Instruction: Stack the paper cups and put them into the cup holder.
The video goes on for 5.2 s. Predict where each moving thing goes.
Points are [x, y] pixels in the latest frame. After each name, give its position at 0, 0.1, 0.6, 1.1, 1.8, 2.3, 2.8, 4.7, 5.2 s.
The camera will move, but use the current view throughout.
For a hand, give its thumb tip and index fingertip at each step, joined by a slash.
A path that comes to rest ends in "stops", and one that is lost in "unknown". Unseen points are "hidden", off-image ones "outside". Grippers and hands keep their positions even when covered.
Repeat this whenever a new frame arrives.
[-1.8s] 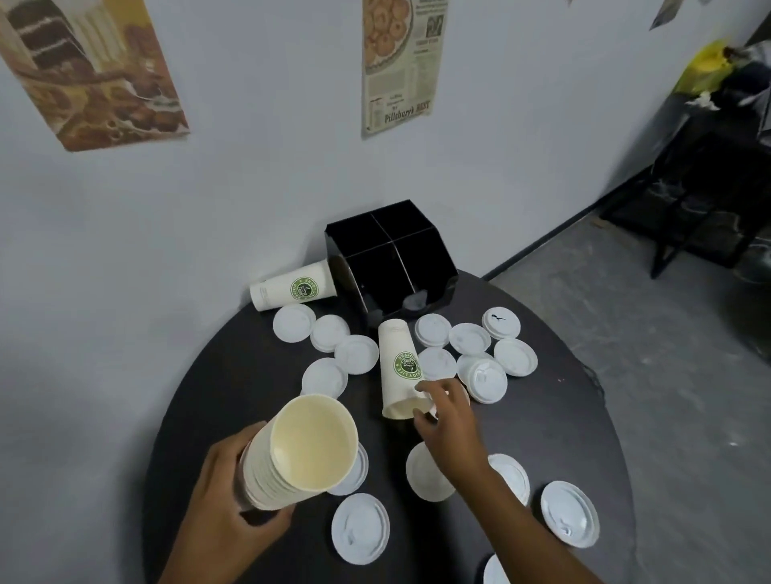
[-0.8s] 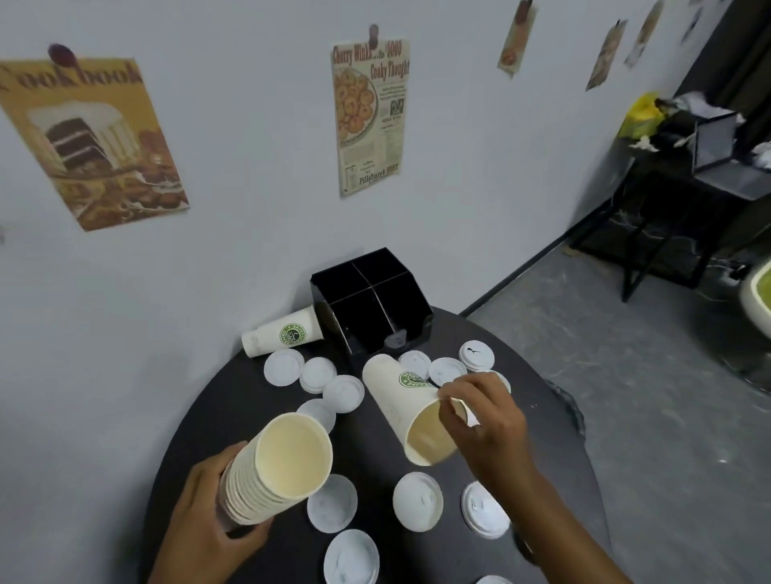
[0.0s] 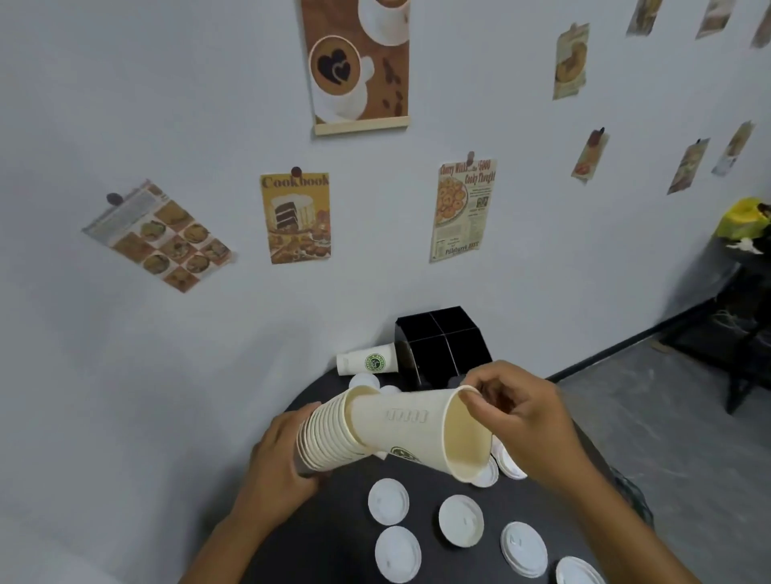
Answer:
stack of paper cups: [331, 434] [327, 428] [320, 430] [418, 482] [600, 554] [540, 466] [523, 365] hidden hidden
paper cup with green logo: [422, 429] [408, 423] [370, 426] [462, 474] hidden hidden hidden hidden hidden
paper cup with green logo: [367, 360] [367, 360] [367, 360] [367, 360] [367, 360] [367, 360] [367, 360] [378, 357] [379, 345]
left hand: [327, 471]/[323, 409] [323, 466]/[315, 405] [318, 471]/[313, 399] [399, 536]/[398, 449] outside/[570, 521] [584, 525]/[516, 446] [533, 412]/[497, 360] [394, 368]/[385, 342] [392, 357]/[380, 331]
right hand: [465, 397]/[466, 400] [446, 389]/[446, 392] [396, 395]/[392, 378] [493, 493]/[500, 435] outside/[722, 498] [634, 509]/[634, 405] [531, 403]/[533, 341] unknown

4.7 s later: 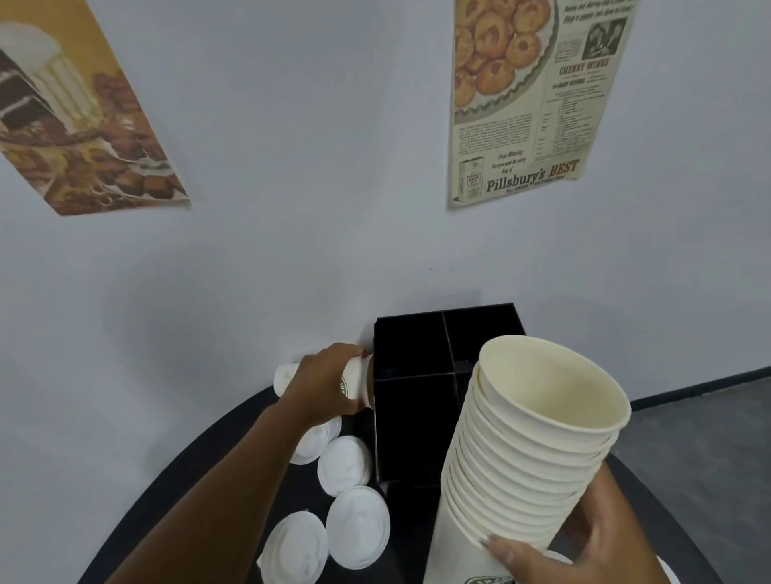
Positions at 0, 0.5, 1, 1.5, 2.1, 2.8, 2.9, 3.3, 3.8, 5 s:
stack of paper cups: hidden hidden outside hidden hidden hidden hidden hidden [727, 343] [519, 367]
paper cup with green logo: [346, 378] [329, 371] outside hidden hidden hidden hidden hidden hidden hidden
left hand: [366, 407]/[363, 353] [345, 402]/[331, 346] unknown

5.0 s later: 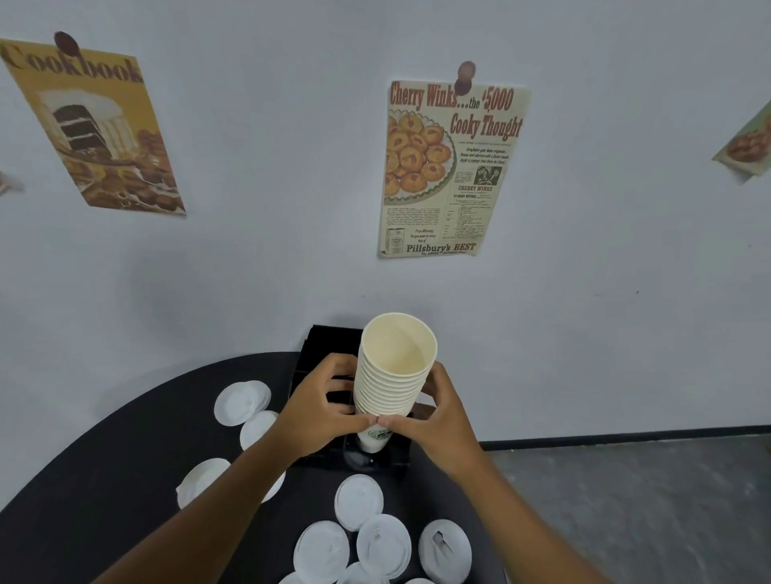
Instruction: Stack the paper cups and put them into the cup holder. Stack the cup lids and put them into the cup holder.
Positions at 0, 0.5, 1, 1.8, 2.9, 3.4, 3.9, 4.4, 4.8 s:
stack of paper cups: [390, 379] [392, 392] [377, 395] stops
white cup lid: [207, 482] [207, 482] [207, 482] [207, 482] [207, 482] [207, 482] [210, 482] [222, 522] [236, 551]
white square pad: [183, 495] [183, 495] [183, 495] [183, 495] [183, 495] [183, 495] [187, 502] [208, 490] [211, 496]
left hand: [376, 418]/[362, 364] [377, 426]/[364, 374] [363, 423]/[347, 382] [369, 416]/[352, 382] [275, 489]/[252, 449] [142, 551]/[122, 510] [183, 530]/[175, 488] [202, 519]/[191, 468] [200, 531]/[183, 469]
right hand: [379, 419]/[408, 361] [388, 430]/[413, 376] [393, 421]/[409, 384] [399, 411]/[412, 378] [361, 500]/[378, 455] [188, 544]/[200, 496] [204, 517]/[202, 505] [217, 563]/[210, 563] outside

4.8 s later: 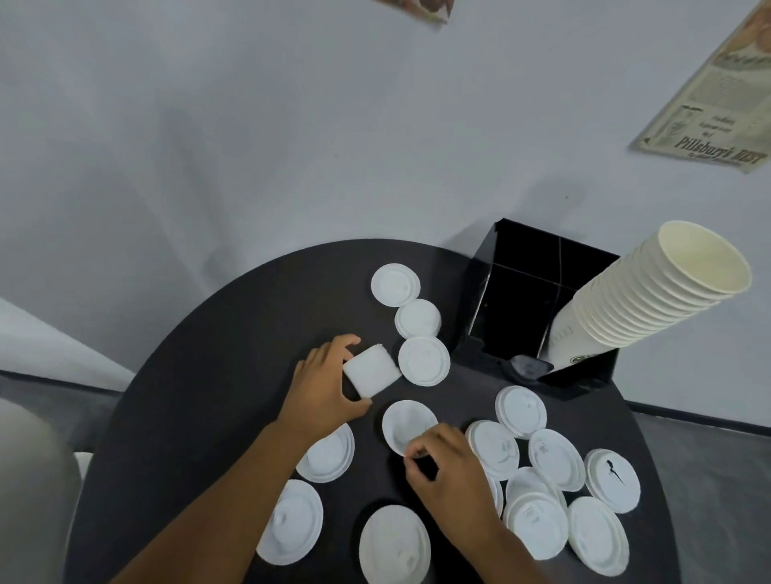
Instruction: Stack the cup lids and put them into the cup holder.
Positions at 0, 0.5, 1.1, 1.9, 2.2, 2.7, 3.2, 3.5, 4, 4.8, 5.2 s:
white square pad: [371, 371] [447, 446] outside outside outside stops
left hand: [373, 400]/[357, 338] [446, 509]/[438, 414] outside outside outside outside outside outside outside outside outside
right hand: [408, 466]/[411, 465] [484, 522]/[503, 502] outside outside outside outside outside outside outside outside outside

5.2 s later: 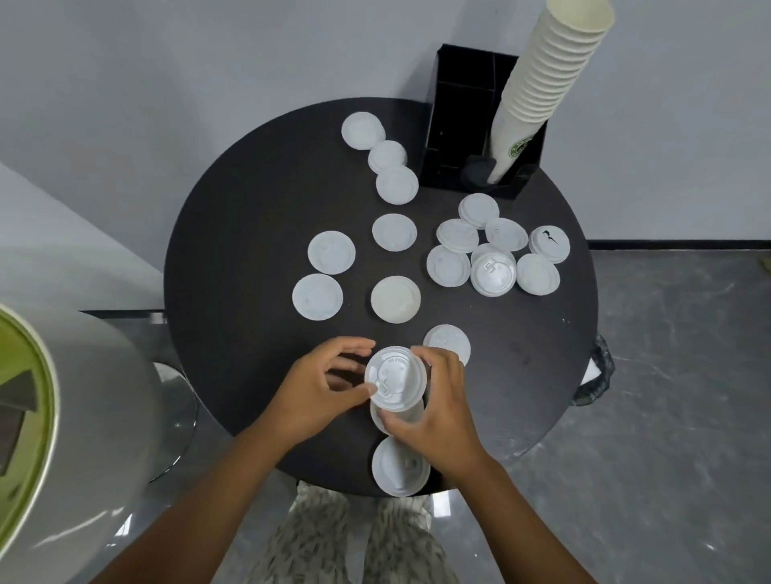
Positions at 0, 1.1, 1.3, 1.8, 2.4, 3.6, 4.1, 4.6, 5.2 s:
white cup lid: [395, 378] [353, 394] [344, 408] [336, 408] [331, 405] hidden hidden hidden hidden
white cup lid: [400, 466] [400, 466] [397, 464] [399, 465] [359, 422] [327, 406] [321, 409] [328, 403] [325, 401]
left hand: [374, 390]/[373, 345] [339, 433]/[350, 365] [331, 447]/[342, 376] [327, 449]/[331, 378] [310, 423]/[315, 369] [308, 389]/[319, 381] [315, 383]/[328, 378] [295, 413]/[305, 362] [304, 425]/[314, 370]
right hand: [378, 411]/[412, 350] [391, 456]/[420, 407] [376, 487]/[417, 437] [374, 485]/[416, 437] [334, 448]/[373, 390] [321, 446]/[346, 372] [317, 445]/[331, 375] [311, 434]/[351, 384] [306, 430]/[347, 385]

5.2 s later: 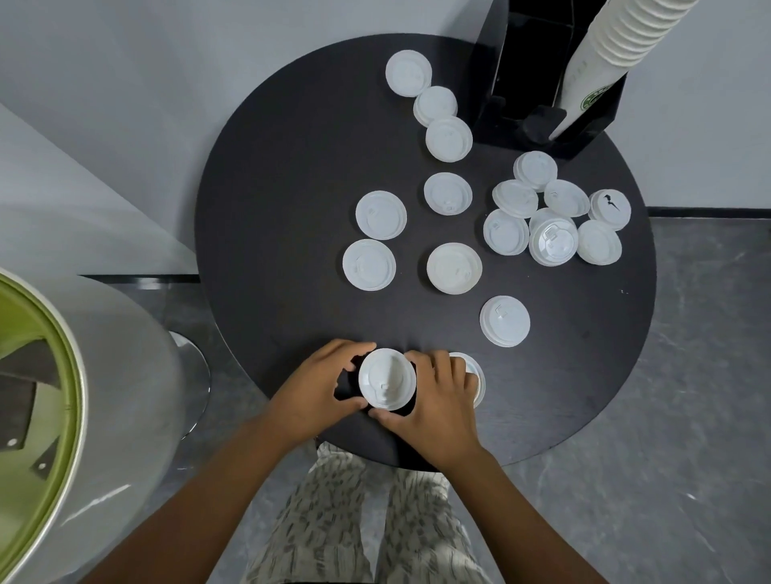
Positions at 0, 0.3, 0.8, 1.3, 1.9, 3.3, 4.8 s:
white cup lid: [467, 377] [467, 377] [457, 384] [404, 382] [395, 382] [537, 307] [461, 287]
white cup lid: [505, 320] [505, 320] [505, 320] [505, 320] [505, 320] [505, 320] [515, 292]
left hand: [365, 403]/[373, 345] [368, 406]/[379, 343] [382, 412]/[388, 349] [383, 421]/[380, 344] [379, 405]/[372, 347] [496, 308]/[499, 279] [431, 289]/[433, 261]
right hand: [370, 408]/[408, 361] [375, 412]/[419, 356] [436, 410]/[468, 362] [386, 415]/[412, 349] [379, 412]/[403, 351] [539, 349]/[578, 262] [512, 322]/[550, 243]

